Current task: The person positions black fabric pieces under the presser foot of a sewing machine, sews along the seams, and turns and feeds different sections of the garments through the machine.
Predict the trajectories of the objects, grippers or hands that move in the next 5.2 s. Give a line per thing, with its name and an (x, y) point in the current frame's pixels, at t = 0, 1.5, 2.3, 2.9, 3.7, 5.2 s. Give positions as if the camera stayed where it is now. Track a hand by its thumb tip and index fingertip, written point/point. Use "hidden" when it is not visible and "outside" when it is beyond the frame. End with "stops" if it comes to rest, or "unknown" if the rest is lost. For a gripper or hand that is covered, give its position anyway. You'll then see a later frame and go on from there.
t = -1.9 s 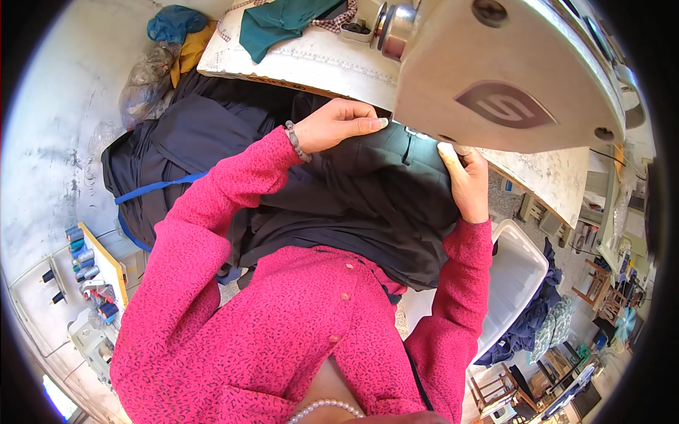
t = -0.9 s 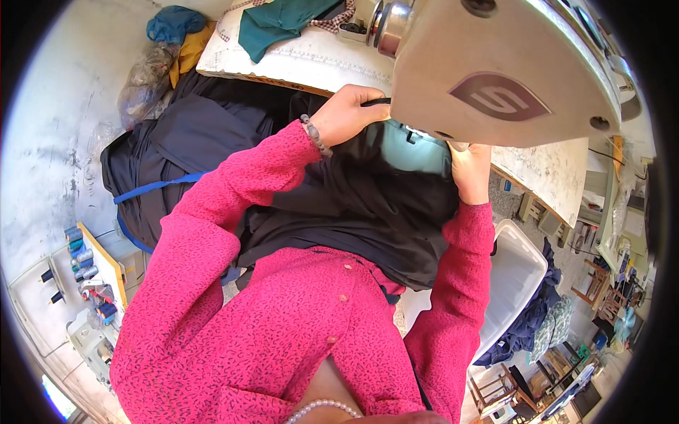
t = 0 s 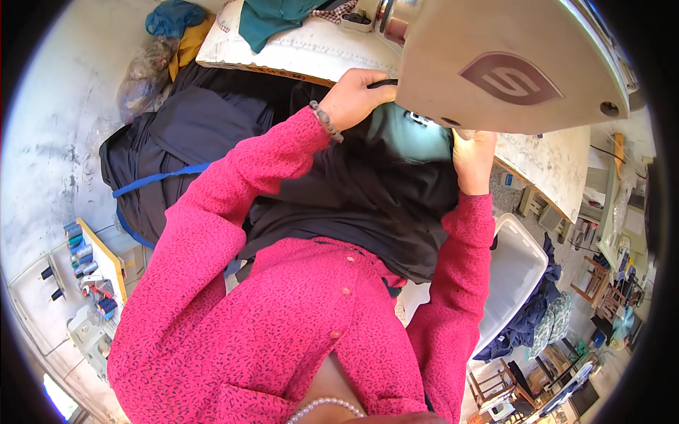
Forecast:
black trousers: (382, 175) (380, 173) (382, 168) (332, 180) (369, 214) (380, 176)
left hand: (399, 90)/(401, 86) (394, 87)/(400, 85) (353, 100)/(349, 109) (247, 112)/(242, 113) (377, 179)/(373, 166) (379, 113)/(378, 119)
right hand: (451, 115)/(453, 107) (449, 111)/(448, 107) (454, 122)/(448, 109) (406, 215)/(420, 188) (418, 187)/(434, 178) (438, 139)/(440, 129)

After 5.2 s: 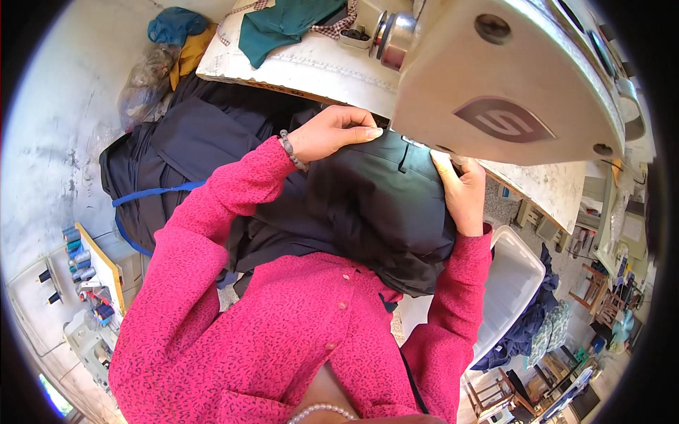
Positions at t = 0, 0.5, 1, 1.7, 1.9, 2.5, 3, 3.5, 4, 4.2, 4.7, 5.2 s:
left hand: (376, 134)/(375, 139) (370, 131)/(371, 138) (379, 129)/(378, 129) (390, 119)/(384, 128) (392, 109)/(391, 113) (394, 107)/(395, 110) (393, 108)/(394, 108) unknown
right hand: (434, 159)/(437, 149) (435, 161)/(436, 153) (439, 164)/(440, 158) (446, 151)/(441, 142) (452, 144)/(449, 132) (454, 142)/(452, 135) (449, 140)/(451, 132) (451, 143)/(450, 137) (449, 146)/(450, 138) (453, 147)/(451, 139) (443, 150)/(439, 136) (447, 140)/(445, 135)

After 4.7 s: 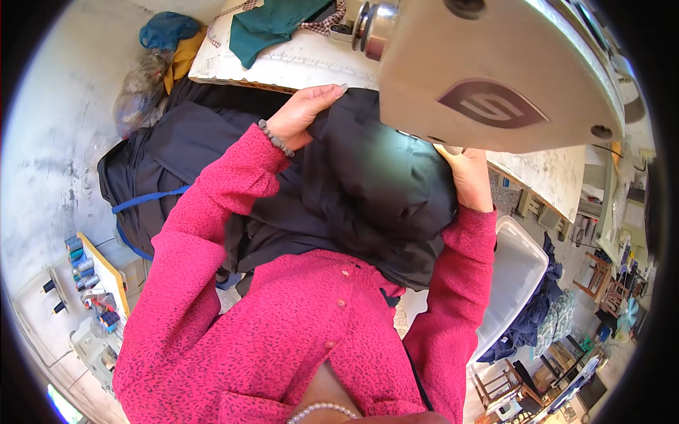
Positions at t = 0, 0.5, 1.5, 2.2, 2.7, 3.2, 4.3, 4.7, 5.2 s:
left hand: (343, 89)/(357, 92) (381, 109)/(386, 105) (377, 106)/(386, 106) (378, 106)/(386, 104) (376, 121)/(386, 112) (376, 64)/(381, 59) (386, 67)/(397, 59) (377, 49)/(384, 48) (396, 86)/(401, 72)
right hand: (439, 142)/(434, 128) (442, 132)/(441, 127) (441, 136)/(439, 127) (440, 127)/(443, 116) (436, 143)/(446, 119) (468, 139)/(479, 132) (424, 151)/(429, 159) (448, 117)/(453, 115) (446, 138)/(452, 138)

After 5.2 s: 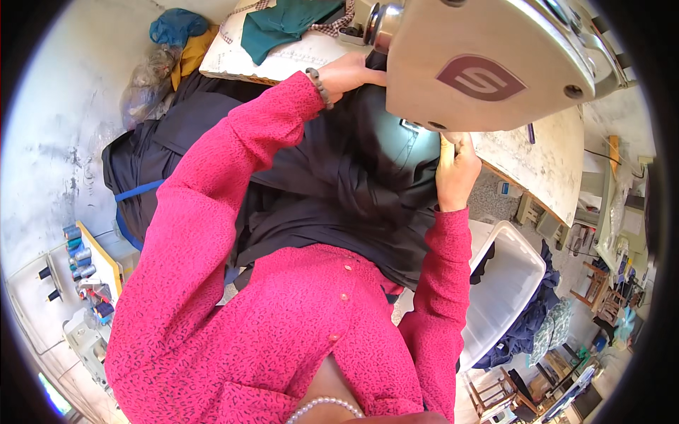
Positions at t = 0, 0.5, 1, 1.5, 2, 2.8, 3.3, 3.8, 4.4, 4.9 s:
black trousers: (369, 175) (367, 174) (366, 175) (368, 173) (366, 174) (372, 173) (358, 217) (380, 214) (309, 220) (317, 211)
left hand: (398, 82)/(402, 71) (409, 65)/(414, 52) (409, 64)/(414, 53) (409, 64)/(413, 53) (408, 64)/(412, 53) (405, 68)/(408, 59) (355, 256)/(350, 226) (349, 169)/(362, 149) (252, 94)/(252, 76) (170, 222)/(160, 220)
right hand: (444, 134)/(450, 134) (448, 131)/(451, 122) (447, 132)/(448, 122) (445, 131)/(448, 124) (444, 135)/(444, 124) (445, 131)/(449, 125) (382, 243)/(399, 219) (453, 298)/(456, 299) (404, 225)/(415, 209) (399, 223)/(409, 210)

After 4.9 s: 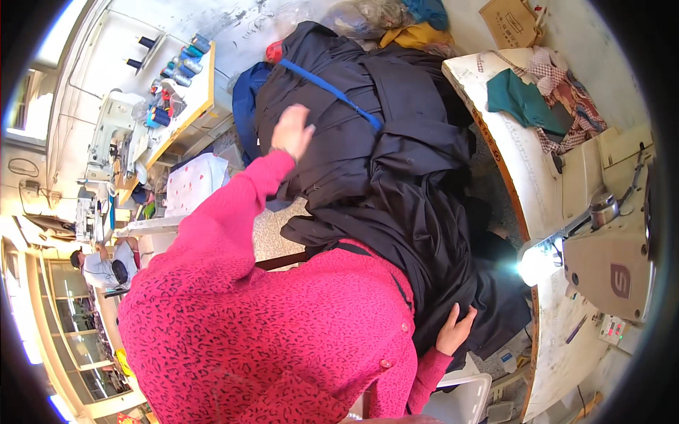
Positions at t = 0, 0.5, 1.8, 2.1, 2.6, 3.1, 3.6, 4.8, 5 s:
black trousers: (430, 244) (434, 246) (434, 345) stops
black trousers: (339, 122) (339, 122) (438, 198) (444, 253) (461, 253) (462, 269) (469, 280) (525, 413) (512, 333)
blue fabric strap: (331, 90) (336, 78) (316, 76) stops
left hand: (313, 128)/(306, 118) (309, 89)/(301, 97) unknown
right hand: (457, 306)/(469, 305) (459, 305)/(470, 305) (436, 301)/(444, 275) (460, 332)/(467, 322) (457, 344)/(469, 333) (459, 352)/(465, 355) (435, 379)/(439, 378) outside (464, 397)/(471, 387)

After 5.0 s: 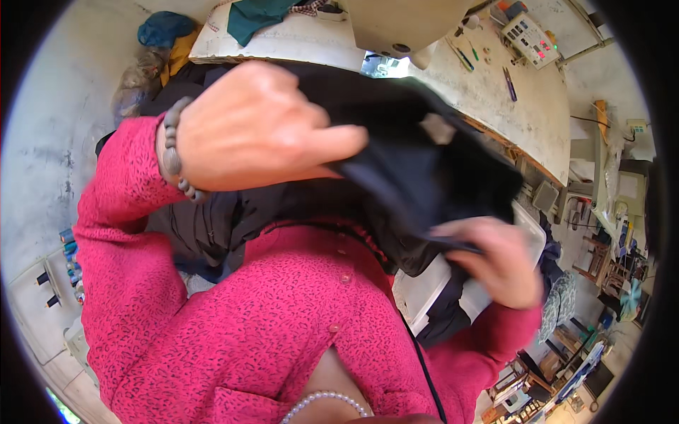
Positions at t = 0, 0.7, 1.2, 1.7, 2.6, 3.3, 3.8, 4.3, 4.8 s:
black trousers: (408, 159) (390, 186) (357, 175) (355, 165) (356, 162) (344, 119) (341, 108) (356, 124) (348, 133)
left hand: (294, 164)/(338, 135) (289, 239)/(294, 231) (253, 191)/(295, 169) (303, 190)/(320, 170) (323, 156)/(320, 145) (366, 22)/(361, 18) (341, 27)/(332, 23) (354, 48)/(347, 48) (373, 89)/(375, 62)
right hand: (452, 255)/(450, 239) (368, 218)/(357, 193) (430, 167)/(422, 153) (430, 149)/(425, 158) (378, 210)/(388, 190) (430, 110)/(424, 94) (425, 72)/(428, 63) (439, 77)/(444, 64) (418, 55)/(423, 43)

